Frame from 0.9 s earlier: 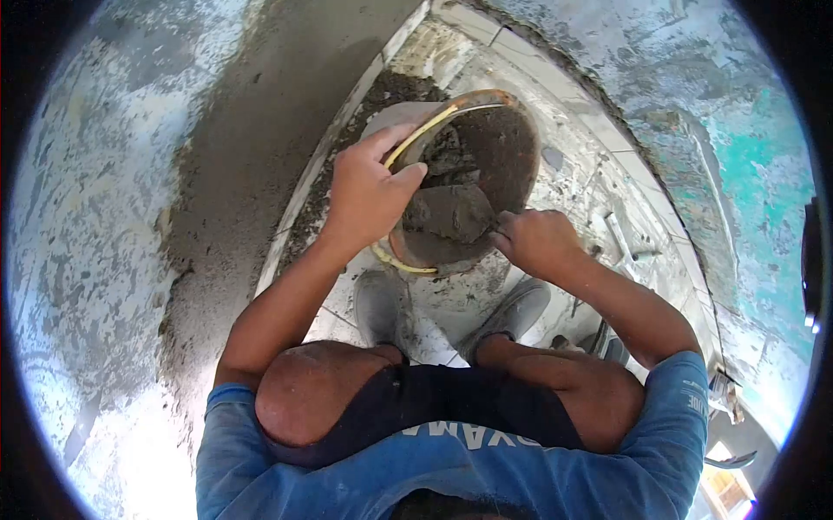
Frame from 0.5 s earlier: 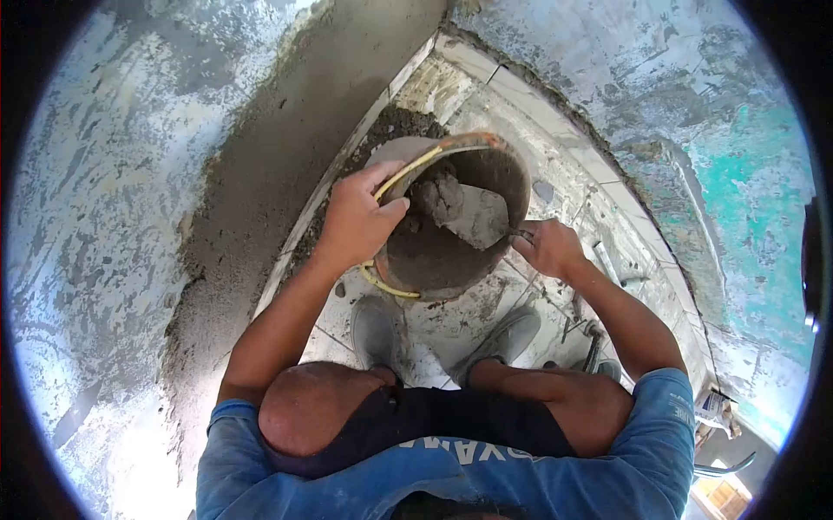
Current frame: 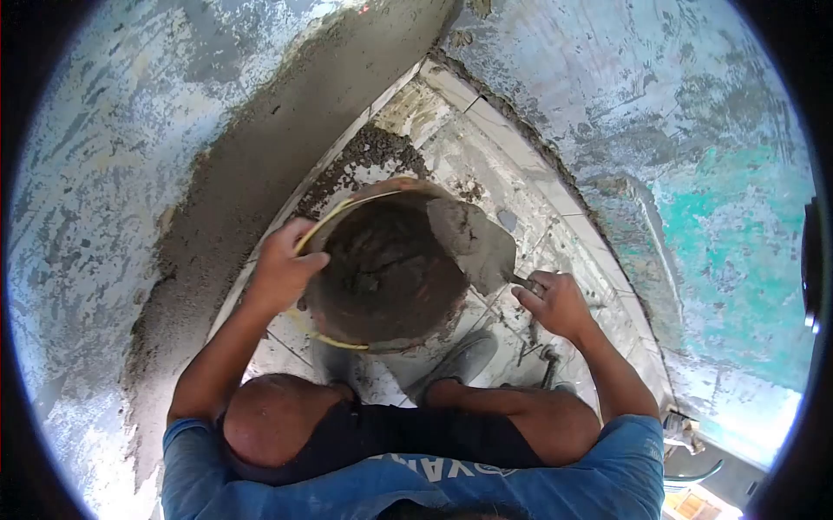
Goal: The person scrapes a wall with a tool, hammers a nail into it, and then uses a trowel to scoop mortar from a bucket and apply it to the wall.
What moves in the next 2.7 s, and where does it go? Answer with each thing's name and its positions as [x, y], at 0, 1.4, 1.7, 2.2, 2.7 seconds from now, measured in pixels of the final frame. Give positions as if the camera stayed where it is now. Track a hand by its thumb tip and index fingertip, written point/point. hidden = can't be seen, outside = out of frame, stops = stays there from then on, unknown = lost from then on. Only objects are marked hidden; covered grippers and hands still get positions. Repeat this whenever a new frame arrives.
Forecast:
mortar bucket with yellow handle: [385, 269] [315, 319] stops
trowel with wooden handle: [483, 252] [441, 187] [531, 108] [466, 107] [476, 114]
left hand: [323, 259]/[319, 237] [258, 373]/[254, 348] [258, 373]/[254, 347] [262, 371]/[258, 340] [264, 371]/[260, 341]
right hand: [519, 290]/[534, 290] [482, 195]/[490, 200] [551, 133]/[555, 141] [489, 130]/[501, 127] [492, 138]/[507, 138]

